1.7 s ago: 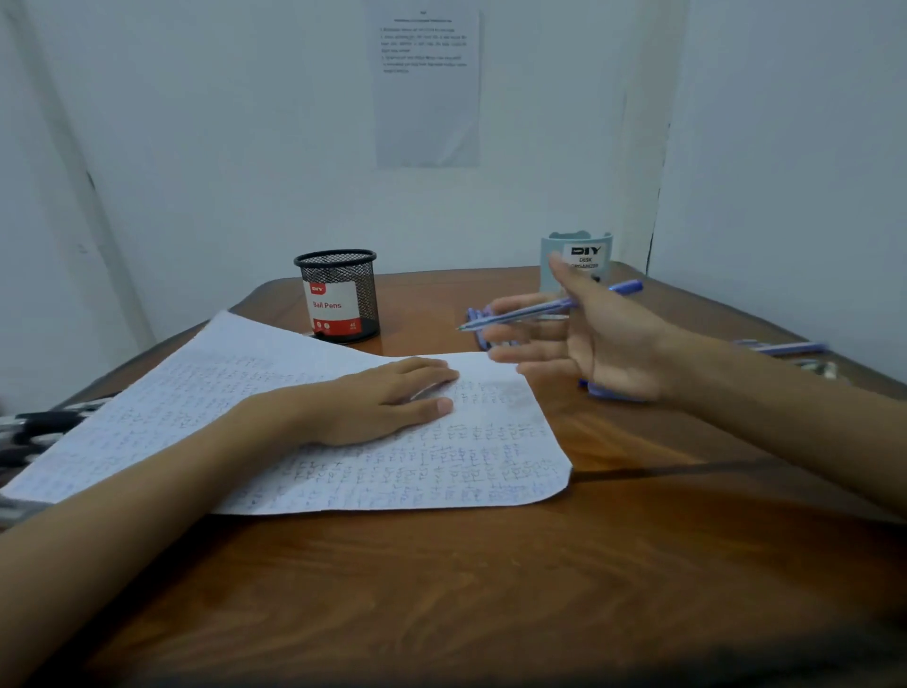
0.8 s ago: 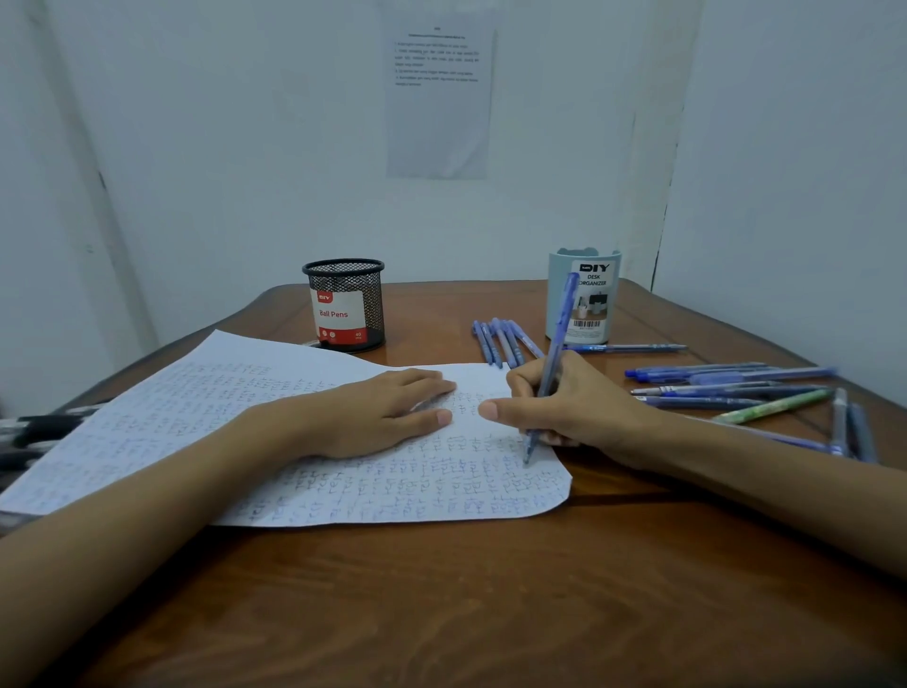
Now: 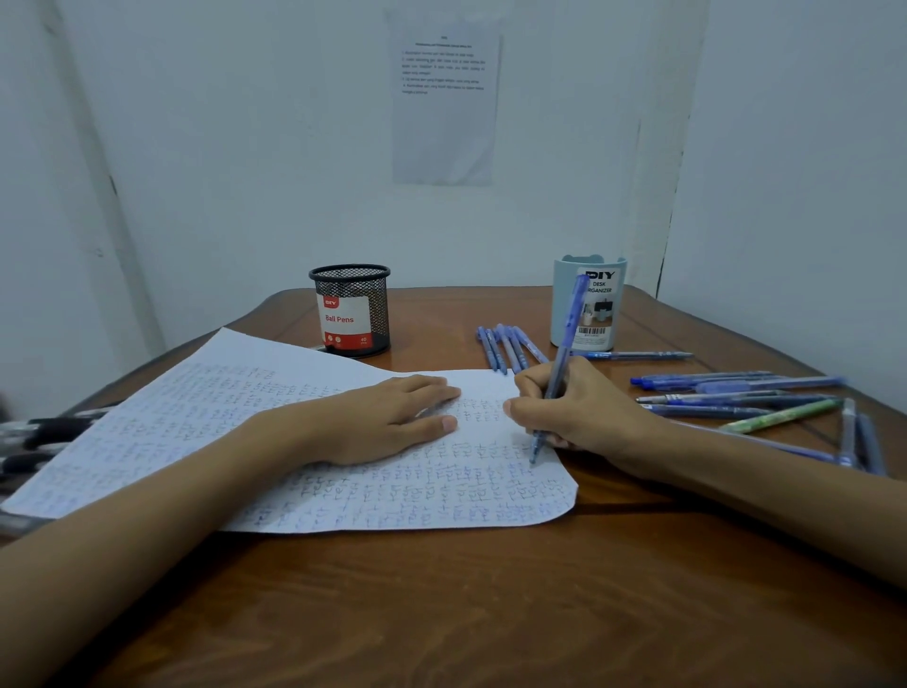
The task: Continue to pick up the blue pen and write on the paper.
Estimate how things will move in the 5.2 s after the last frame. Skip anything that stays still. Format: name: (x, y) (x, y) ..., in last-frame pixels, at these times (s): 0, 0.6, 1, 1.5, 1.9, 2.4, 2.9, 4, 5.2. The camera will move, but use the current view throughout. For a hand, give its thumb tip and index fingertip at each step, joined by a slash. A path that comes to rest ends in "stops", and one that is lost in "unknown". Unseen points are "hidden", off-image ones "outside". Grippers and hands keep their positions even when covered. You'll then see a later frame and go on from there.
blue retractable pen: (560, 369) (562, 364) (579, 339) (585, 369) (578, 350) (532, 344) (521, 344) stops
blue retractable pen: (635, 355) (635, 355) (635, 355) (635, 355) (635, 355) (635, 355) (565, 350) (609, 276) (570, 367)
right hand: (497, 406)/(536, 419) (502, 402)/(544, 415) (505, 346)/(532, 384) (557, 301)/(518, 344) (553, 301)/(529, 339) (505, 322)/(523, 339) (549, 331)/(543, 333) (575, 306)/(606, 174) (514, 341)/(496, 372)

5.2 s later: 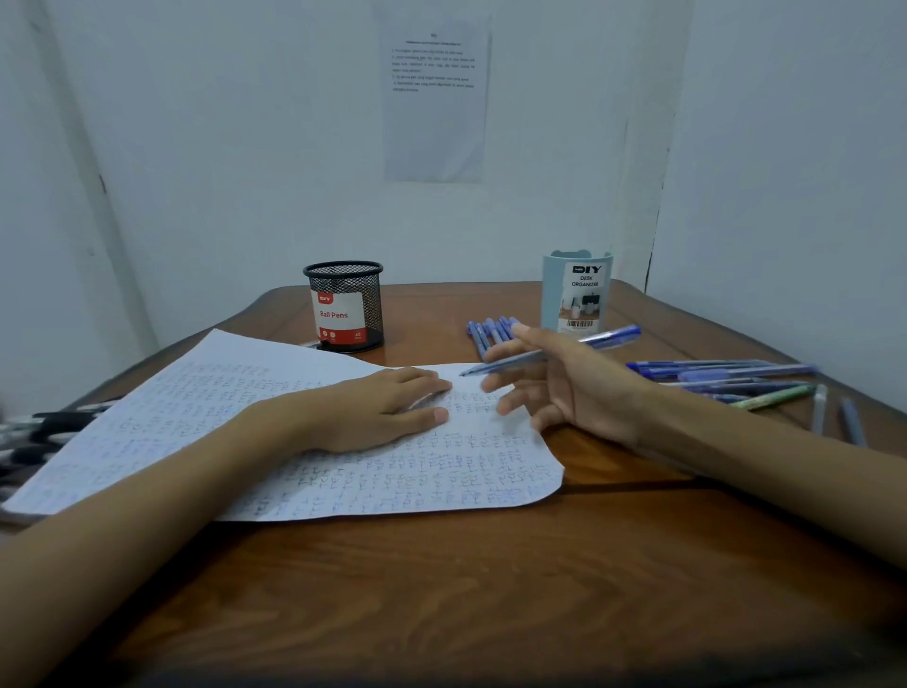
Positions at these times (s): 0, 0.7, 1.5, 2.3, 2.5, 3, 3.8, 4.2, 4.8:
blue retractable pen: (550, 352) (544, 353) (549, 354) (547, 355) (549, 351) (547, 351) (553, 344) (516, 327) (517, 336)
right hand: (503, 333)/(486, 363) (468, 391)/(527, 405) (489, 395)/(530, 404) (487, 392)/(519, 407) (491, 394)/(527, 403) (485, 356)/(517, 370) (511, 310)/(513, 339) (493, 319)/(506, 325) (519, 334)/(530, 338)

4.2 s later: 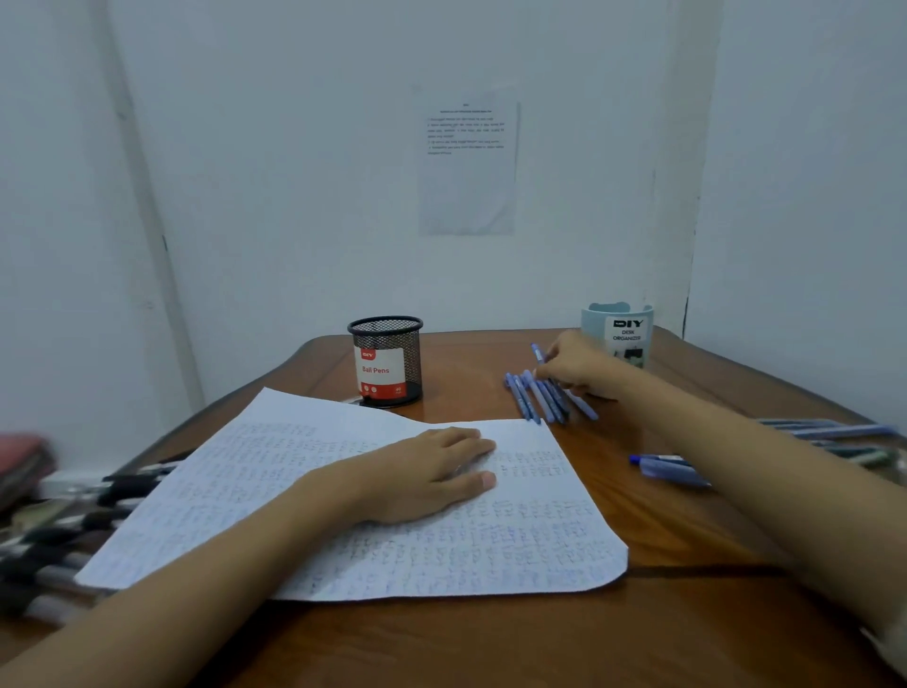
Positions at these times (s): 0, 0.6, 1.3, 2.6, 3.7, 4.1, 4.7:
light blue stick pen: (692, 477) (692, 477) (657, 390) (670, 384) (604, 427) (607, 429) (612, 423)
translucent blue pen cap: (666, 470) (666, 470) (596, 376) (552, 444) stops
left hand: (495, 472)/(500, 436) (494, 474)/(501, 437) (520, 485)/(505, 438) (498, 475)/(505, 438) stops
right hand: (531, 372)/(544, 378) (561, 391)/(573, 394) (602, 378)/(589, 367) (588, 373)/(587, 388) (554, 460)/(591, 471) (552, 453)/(591, 470) (552, 446)/(589, 467)

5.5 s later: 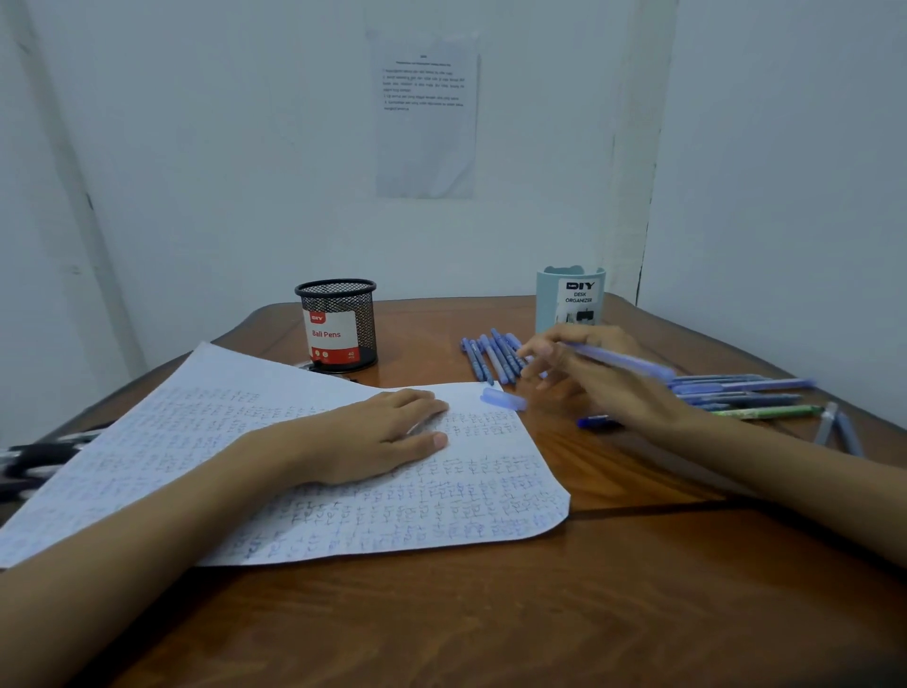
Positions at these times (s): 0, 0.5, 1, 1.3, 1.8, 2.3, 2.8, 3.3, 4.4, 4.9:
light blue stick pen: (607, 357) (569, 406) (585, 357) (583, 354) (572, 354) (563, 375) (565, 397) (536, 371) (508, 349) (508, 349)
translucent blue pen cap: (503, 400) (483, 405) (455, 399) (452, 391) (459, 383) (492, 395) (488, 408) (476, 394) (503, 366) (503, 366)
left hand: (448, 433)/(457, 398) (467, 410)/(471, 376) (458, 410)/(462, 395) (452, 400)/(457, 386) (458, 391)/(460, 383) (478, 403)/(483, 396) (473, 408)/(482, 407) (465, 400)/(470, 402) (471, 464)/(470, 412) (485, 472)/(502, 434)
right hand: (508, 350)/(500, 362) (488, 409)/(503, 384) (509, 307)/(484, 344) (509, 329)/(519, 361) (501, 336)/(517, 366) (485, 350)/(482, 366) (485, 372)/(458, 340) (497, 343)/(511, 348) (623, 340)/(592, 351) (591, 405)/(590, 395)

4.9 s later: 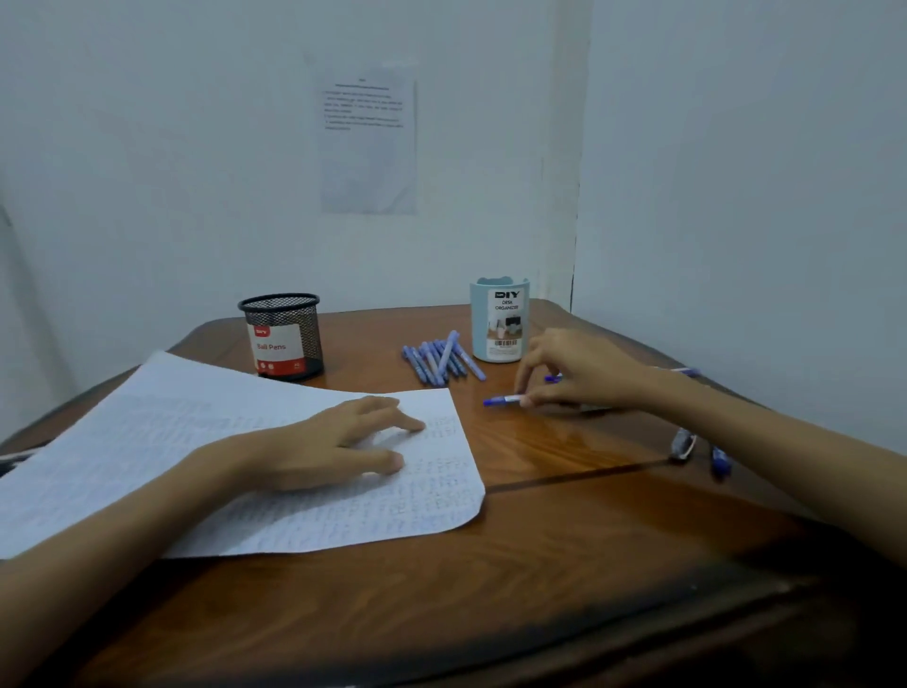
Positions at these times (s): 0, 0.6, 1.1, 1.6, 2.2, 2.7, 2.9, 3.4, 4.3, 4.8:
handwritten paper sheet: (241, 465) (223, 453) (226, 470) (228, 466) (243, 457) stops
blue retractable pen: (546, 397) (518, 371) (524, 356) (533, 366) (496, 384) (486, 393) (488, 392) (488, 392) (492, 385) (540, 356)
left hand: (416, 460)/(436, 428) (433, 513)/(432, 416) (454, 515)/(426, 418) (456, 503)/(431, 419) (467, 512)/(435, 411) (448, 507)/(443, 412) (449, 507)/(445, 409) (457, 519)/(438, 411) (451, 523)/(442, 409) (465, 523)/(441, 410)
right hand: (516, 399)/(515, 391) (490, 323)/(480, 298) (491, 354)/(514, 342) (500, 334)/(477, 358) (431, 390)/(467, 428) (417, 425)/(461, 441) (429, 430)/(467, 440) (424, 421)/(461, 439) (431, 416)/(463, 432) (470, 362)/(486, 375)

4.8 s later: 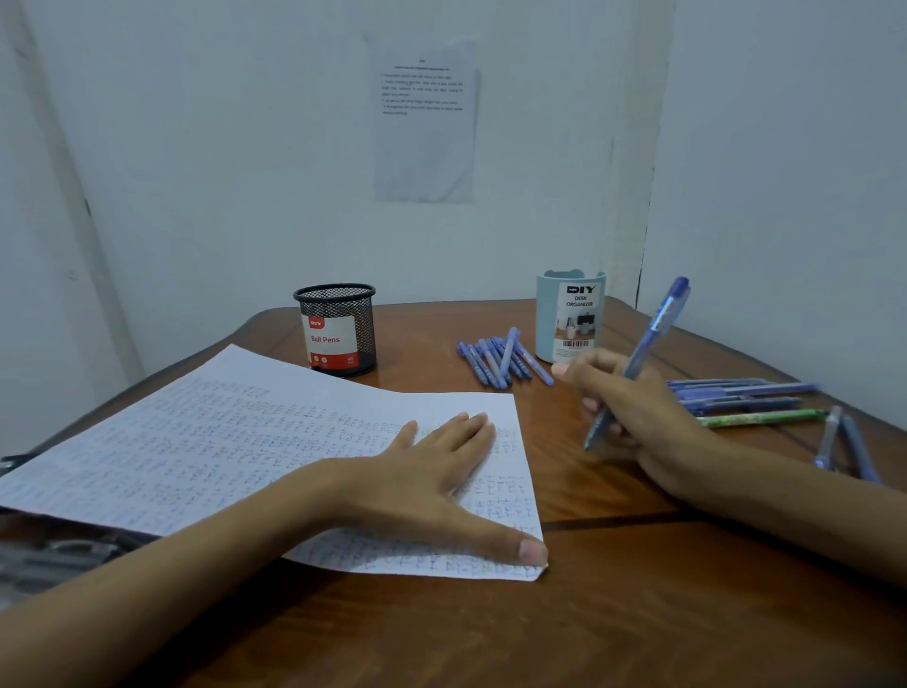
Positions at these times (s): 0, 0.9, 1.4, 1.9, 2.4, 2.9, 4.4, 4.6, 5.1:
handwritten paper sheet: (298, 461) (298, 461) (298, 461) (298, 461) (295, 483) (396, 510) (430, 504) stops
blue retractable pen: (636, 363) (617, 408) (613, 403) (515, 352) (520, 372) stops
blue retractable pen: hidden hidden hidden hidden (715, 395) (715, 395) (620, 347) (599, 366) (609, 467)
left hand: (551, 566)/(508, 418) (524, 575)/(510, 424) (526, 572)/(502, 426) (505, 534)/(500, 415) (374, 389)/(396, 356) (401, 469)/(421, 416) (459, 497)/(490, 441) (453, 508)/(488, 439) (441, 548)/(449, 419)
right hand: (546, 366)/(565, 382) (577, 340)/(552, 374) (569, 347)/(553, 362) (493, 343)/(501, 348) (435, 467)/(434, 415) (539, 488)/(500, 425) (574, 290)/(547, 261) (534, 313)/(507, 303) (532, 459)/(521, 435)

